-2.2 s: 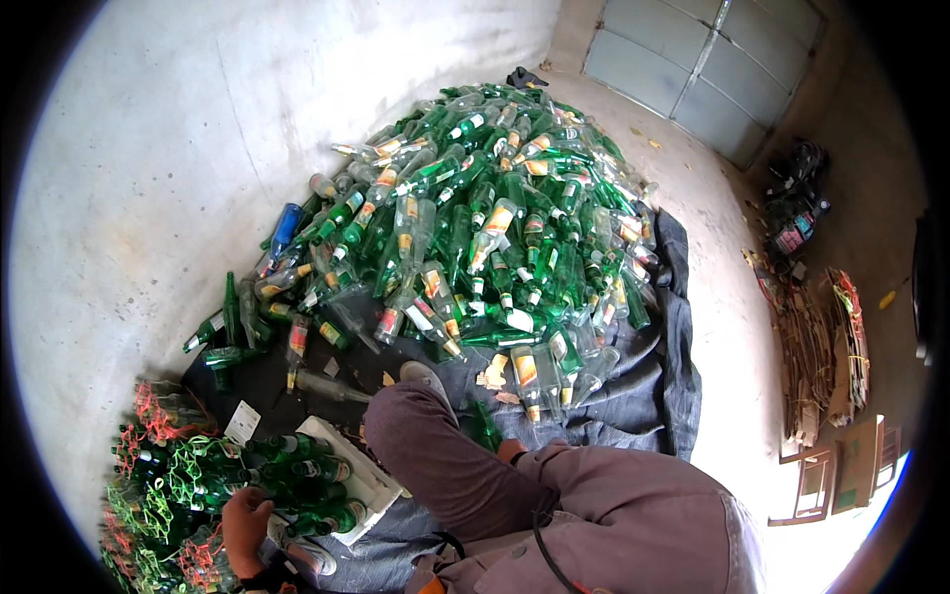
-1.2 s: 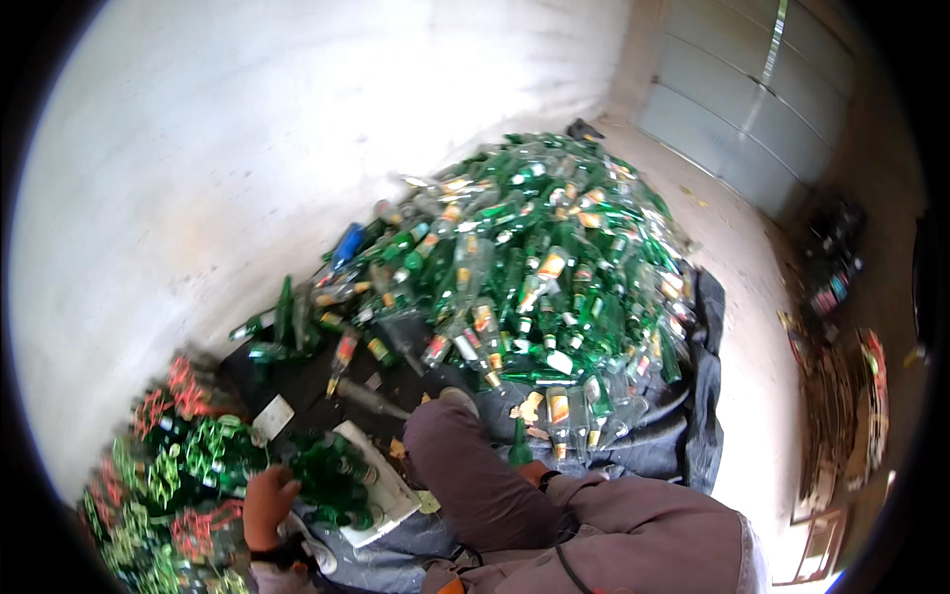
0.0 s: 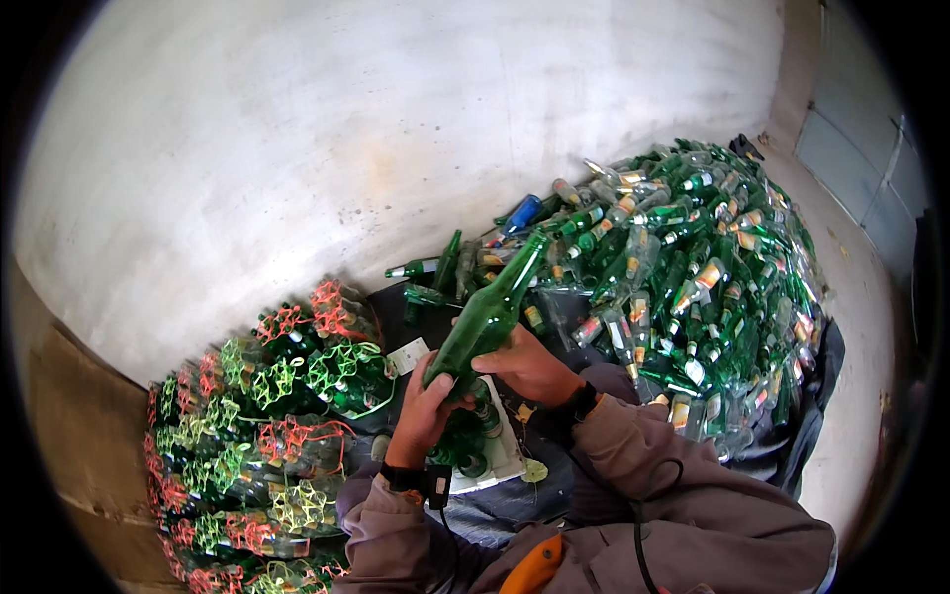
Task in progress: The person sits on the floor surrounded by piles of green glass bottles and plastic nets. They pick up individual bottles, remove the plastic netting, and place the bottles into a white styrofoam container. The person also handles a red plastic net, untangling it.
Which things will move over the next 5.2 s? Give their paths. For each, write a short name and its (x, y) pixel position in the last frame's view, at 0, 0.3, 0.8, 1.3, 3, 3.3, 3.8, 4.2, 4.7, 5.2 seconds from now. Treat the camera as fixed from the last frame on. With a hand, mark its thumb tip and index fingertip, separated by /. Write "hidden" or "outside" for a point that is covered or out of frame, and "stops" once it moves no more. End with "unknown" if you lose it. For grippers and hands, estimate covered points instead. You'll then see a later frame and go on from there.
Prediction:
green glass bottle: (482, 318) (499, 317) (487, 356) (502, 379) (483, 328) (539, 341) (537, 436) (516, 441) (500, 446) (492, 440)
left hand: (444, 373)/(451, 353) (492, 384)/(455, 348) (511, 414)/(498, 380) (526, 410)/(496, 370) (403, 369)/(394, 350) (392, 362)/(388, 357) (402, 368)/(400, 361) (408, 370)/(408, 363) (411, 373)/(410, 366) (414, 376)/(413, 370)
right hand: (479, 360)/(464, 327) (491, 339)/(489, 306) (486, 373)/(470, 336) (481, 368)/(485, 364) (522, 364)/(528, 377) (561, 367)/(580, 359) (554, 438)/(566, 424) (533, 447)/(545, 435) (515, 449)/(523, 437) (506, 436)/(504, 425)

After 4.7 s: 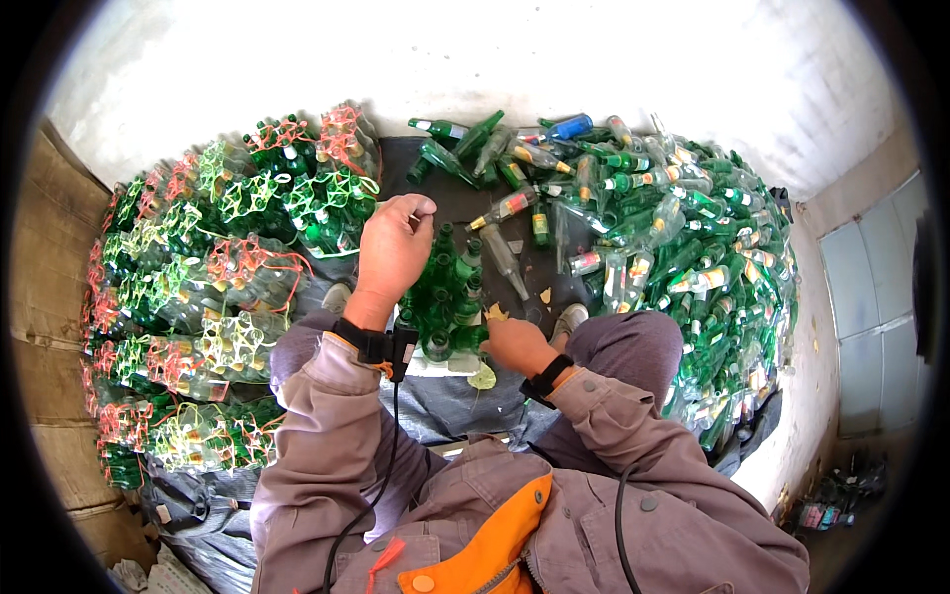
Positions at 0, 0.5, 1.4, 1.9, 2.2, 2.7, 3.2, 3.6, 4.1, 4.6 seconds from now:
red plastic strap: hidden hidden hidden hidden hidden (285, 537) (285, 537) (271, 523) (292, 540) (245, 556)
left hand: (426, 218)/(428, 209) (429, 222)/(430, 216) (212, 296)/(214, 291) (344, 482)/(343, 482) (389, 494)/(387, 494) (356, 505)/(347, 501) (315, 490)/(310, 487) (324, 490)/(320, 485) (354, 466)/(353, 464) (303, 386)/(295, 375)
right hand: (486, 346)/(497, 338) (485, 329)/(488, 316) (497, 319)/(501, 311) (520, 315)/(517, 295) (526, 318)/(524, 305) (526, 318)/(526, 309) (539, 314)/(538, 309) (534, 313)/(534, 309) (522, 315)/(521, 310) (507, 316)/(502, 307)

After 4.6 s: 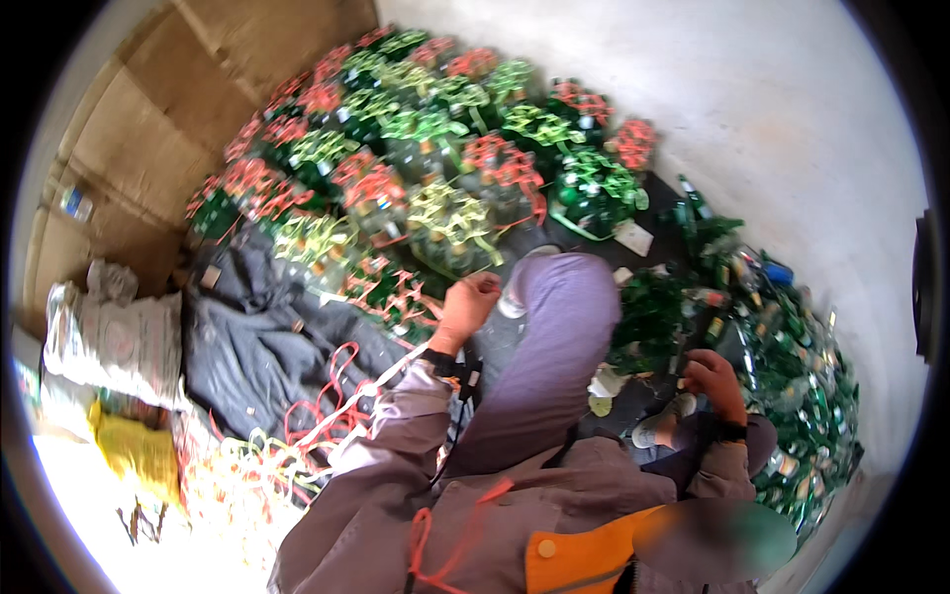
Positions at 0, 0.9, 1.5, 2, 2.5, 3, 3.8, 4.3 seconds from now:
red plastic strap: (378, 383) hidden hidden hidden (775, 281) (813, 292) (831, 278) (821, 255)
left hand: (496, 294)/(494, 281) (668, 215)/(676, 216) unknown
right hand: (692, 365)/(688, 358) (726, 233)/(721, 211) (693, 237)/(694, 226) (721, 241)/(719, 240) (718, 225)/(713, 228) (730, 248)/(741, 234) (784, 268)/(783, 265) (679, 252)/(669, 240)

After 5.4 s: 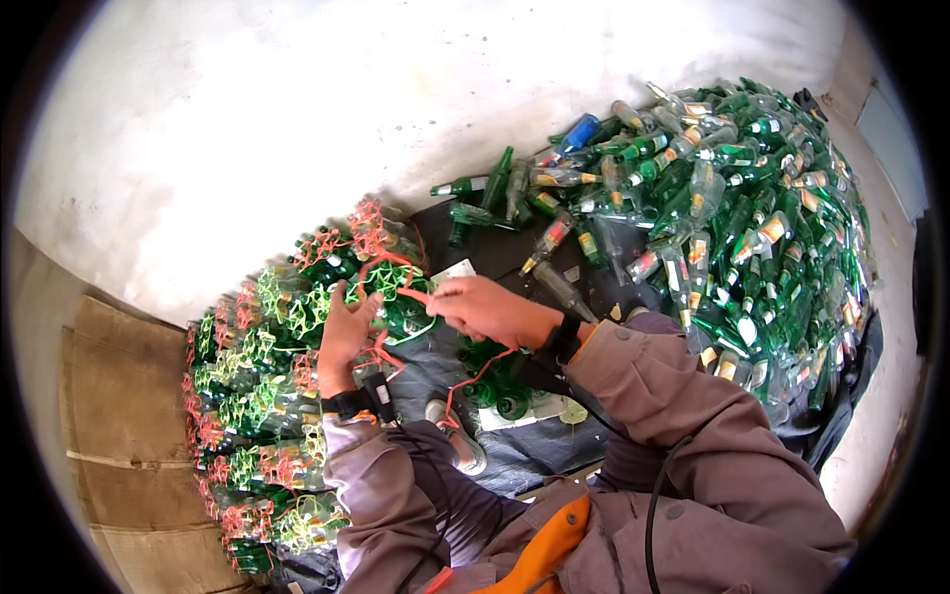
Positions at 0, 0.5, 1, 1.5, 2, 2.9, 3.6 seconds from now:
red plastic strap: (414, 296) (424, 343) (402, 298) (427, 345) (411, 315) (433, 340) (396, 323)
left hand: (378, 297)/(347, 285) (424, 307)/(431, 315) (274, 323)/(273, 323) (420, 300)/(429, 306) (377, 315)/(378, 315) (430, 307)/(434, 318) (327, 308)/(324, 313)
right hand: (433, 303)/(441, 316) (424, 318)/(432, 331) (434, 290)/(432, 309) (425, 320)/(430, 333) (432, 316)/(436, 331) (431, 317)/(433, 330) (441, 309)/(444, 321)

